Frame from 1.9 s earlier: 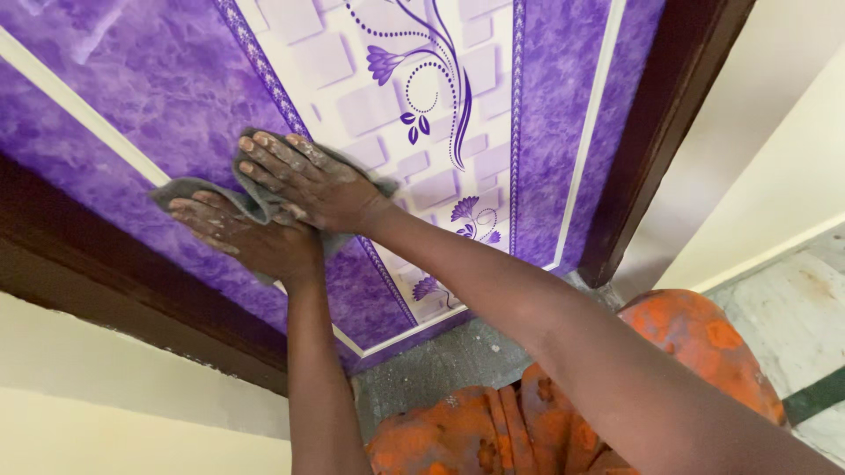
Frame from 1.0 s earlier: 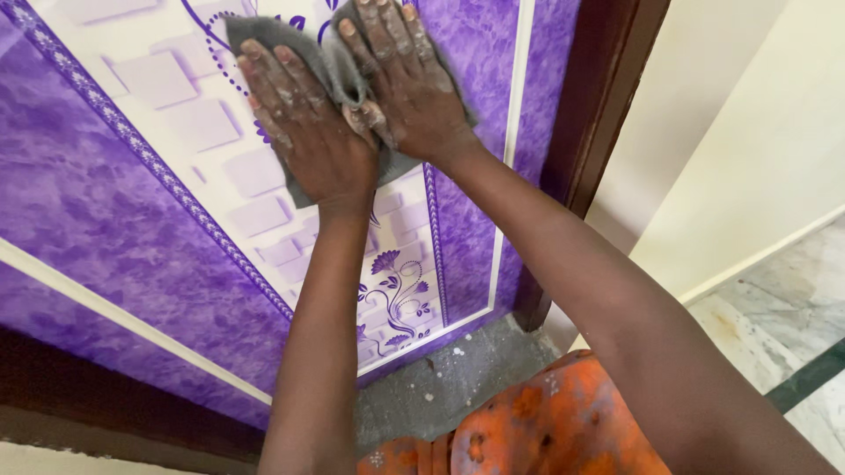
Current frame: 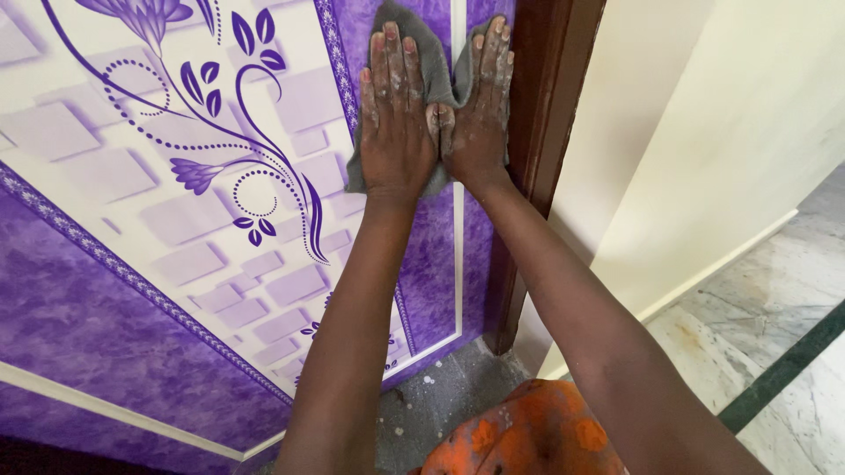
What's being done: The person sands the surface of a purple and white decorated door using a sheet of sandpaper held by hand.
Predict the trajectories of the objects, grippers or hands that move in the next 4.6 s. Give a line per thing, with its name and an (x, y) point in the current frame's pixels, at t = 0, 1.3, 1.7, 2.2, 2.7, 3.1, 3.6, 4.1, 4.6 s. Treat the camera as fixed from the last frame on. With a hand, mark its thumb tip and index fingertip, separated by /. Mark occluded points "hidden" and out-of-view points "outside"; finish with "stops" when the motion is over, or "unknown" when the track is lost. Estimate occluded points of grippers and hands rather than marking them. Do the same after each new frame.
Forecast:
grey sandpaper sheet: (433, 103) (424, 255) (312, 284) (268, 285) (345, 245) (196, 354) (322, 258) (359, 248) (345, 248)
left hand: (432, 95)/(400, 43) (422, 256)/(406, 224) (314, 286)/(242, 289) (252, 285)/(172, 298) (342, 277)/(281, 260) (163, 316)/(81, 338) (310, 286)/(240, 280) (357, 290)/(299, 267) (339, 283)/(274, 266)
right hand: (438, 99)/(490, 36) (431, 249)/(463, 223) (337, 290)/(372, 239) (305, 298)/(328, 243) (392, 229)/(405, 185) (276, 360)/(278, 301) (353, 254)/(372, 203) (392, 230)/(411, 194) (382, 233)/(407, 193)

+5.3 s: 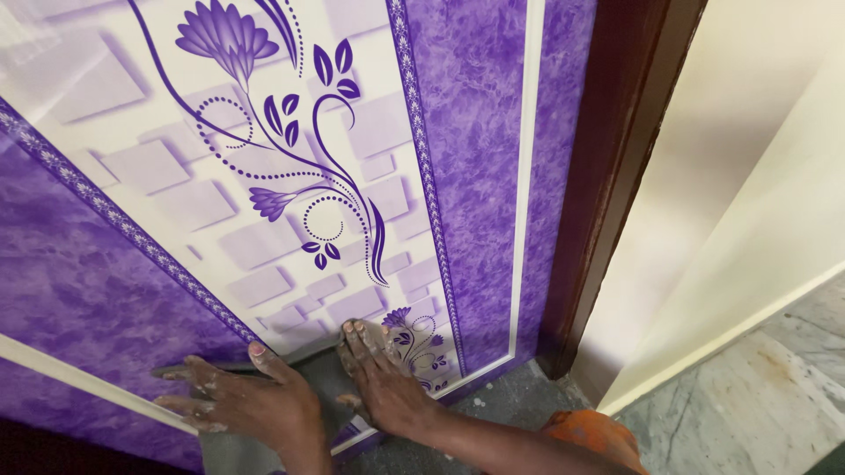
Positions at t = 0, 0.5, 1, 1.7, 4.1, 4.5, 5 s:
grey sandpaper sheet: (284, 400) (433, 288) (358, 290) (243, 340) (344, 310) (288, 348) (428, 259)
left hand: (250, 342)/(180, 359) (435, 318)/(373, 299) (344, 305)/(261, 294) (185, 349)/(81, 383) (356, 339)/(299, 332) (337, 343)/(267, 343) (417, 311)/(340, 295)
right hand: (338, 399)/(342, 342) (452, 255)/(459, 214) (420, 285)/(438, 236) (336, 335)/(344, 274) (348, 336)/(370, 270) (301, 396)/(311, 322) (473, 220)/(494, 183)

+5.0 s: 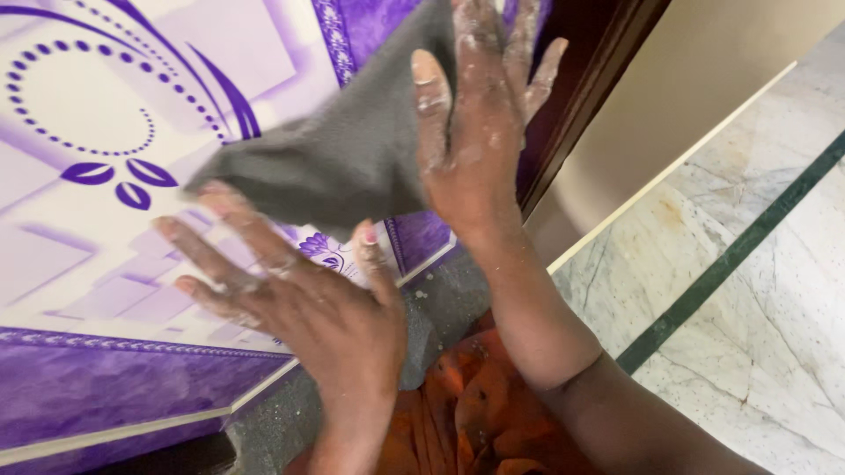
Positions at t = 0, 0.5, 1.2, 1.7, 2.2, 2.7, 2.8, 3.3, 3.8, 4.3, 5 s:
grey sandpaper sheet: (354, 145) (122, 269) (160, 196) (337, 156) (5, 370) (128, 233) (193, 195) (297, 161) outside (15, 322) (326, 157)
left hand: (347, 231)/(204, 222) (71, 306)/outside (75, 286)/outside (349, 223)/(214, 189) outside (28, 310)/outside (162, 270)/outside (282, 234)/(116, 205) outside outside (330, 232)/(181, 201)
right hand: (421, 70)/outside (248, 234)/(253, 159) (290, 151)/(296, 67) (389, 82)/(396, 28) (206, 346)/(194, 281) (268, 206)/(278, 129) (312, 147)/(325, 72) (387, 79)/(405, 6) (200, 355)/(180, 285) (222, 276)/(200, 185) (406, 73)/(412, 12)

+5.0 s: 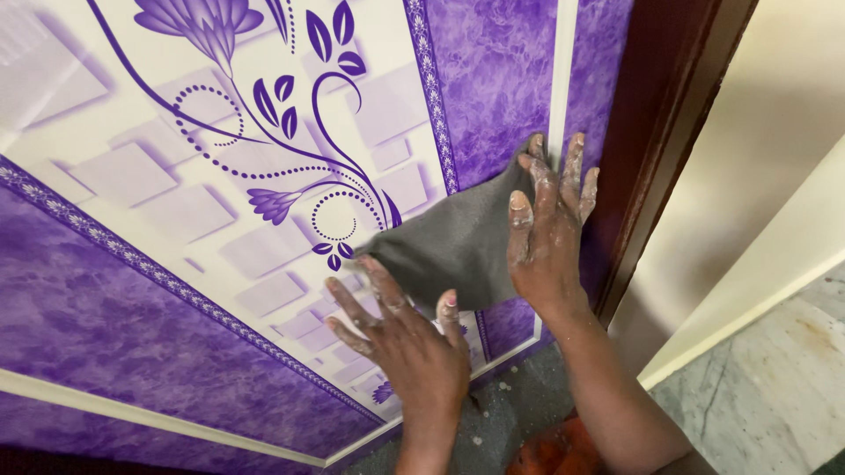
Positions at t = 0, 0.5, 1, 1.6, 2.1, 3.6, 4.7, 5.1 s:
grey sandpaper sheet: (459, 241) (241, 367) (203, 391) (297, 322) (484, 256) (290, 325) (449, 247) (360, 267)
left hand: (453, 292)/(371, 261) (163, 357)/(53, 393) (135, 363)/(29, 397) (222, 350)/(118, 364) (483, 297)/(411, 261) (234, 325)/(120, 349) (433, 293)/(360, 265) (334, 302)/(238, 295)
right hand: (519, 195)/(523, 157) (352, 363)/(341, 308) (331, 398)/(320, 346) (394, 302)/(397, 245) (523, 182)/(538, 137) (394, 314)/(389, 263) (508, 191)/(516, 166) (441, 244)/(450, 205)

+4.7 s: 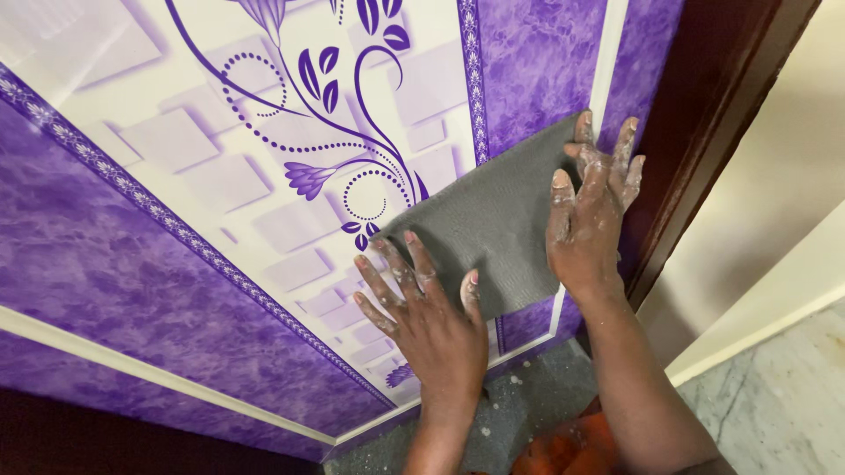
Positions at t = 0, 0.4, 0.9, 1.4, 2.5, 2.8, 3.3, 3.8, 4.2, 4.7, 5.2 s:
grey sandpaper sheet: (491, 227) (402, 238) (275, 326) (316, 293) (356, 267) (280, 336) (378, 246) (375, 134) (434, 158) (562, 113) (603, 96)
left hand: (470, 272)/(402, 236) (375, 271)/(284, 253) (202, 301)/(104, 319) (266, 287)/(167, 310) (323, 272)/(232, 274) (233, 294)/(139, 328) (339, 271)/(262, 271) (362, 116)/(200, 116) (433, 148)/(324, 133) (577, 105)/(546, 35) (672, 80)/(698, 0)
right hand: (558, 175)/(566, 151) (485, 223)/(495, 185) (365, 340)/(360, 280) (398, 287)/(399, 227) (433, 262)/(438, 209) (378, 329)/(368, 276) (445, 229)/(460, 172) (434, 129)/(510, 30) (496, 152)/(567, 84) (581, 113)/(640, 59) (565, 166)/(593, 151)

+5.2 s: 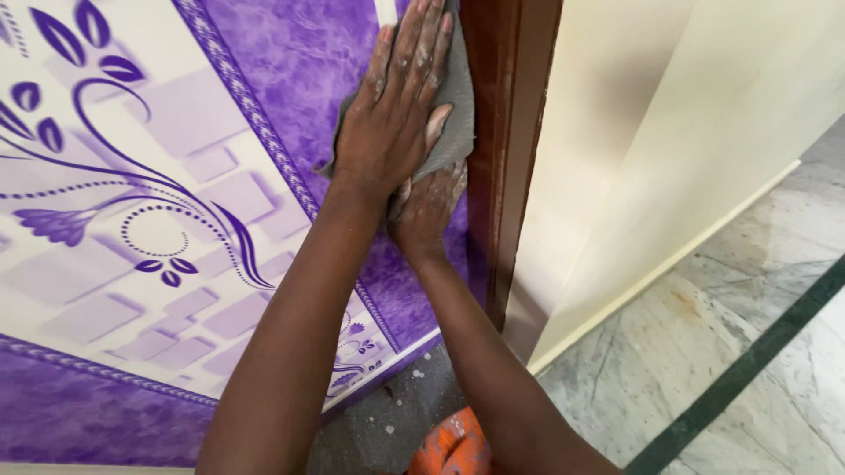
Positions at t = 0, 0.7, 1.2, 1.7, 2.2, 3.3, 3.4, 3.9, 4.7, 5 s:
grey sandpaper sheet: (412, 112) (423, 183) (417, 204) (412, 194) (425, 94) (391, 119) (362, 110) outside outside outside
left hand: (454, 98)/(443, 23) (461, 176)/(469, 113) (450, 179)/(458, 112) (446, 176)/(451, 111) (470, 89)/outside (421, 110)/(404, 20) (384, 100)/(348, 3) outside outside outside
right hand: (405, 179)/(434, 161) (412, 230)/(445, 213) (445, 242)/(464, 225) (431, 229)/(451, 197) (421, 153)/(462, 110) (394, 175)/(423, 137) (370, 160)/(398, 123) outside outside outside

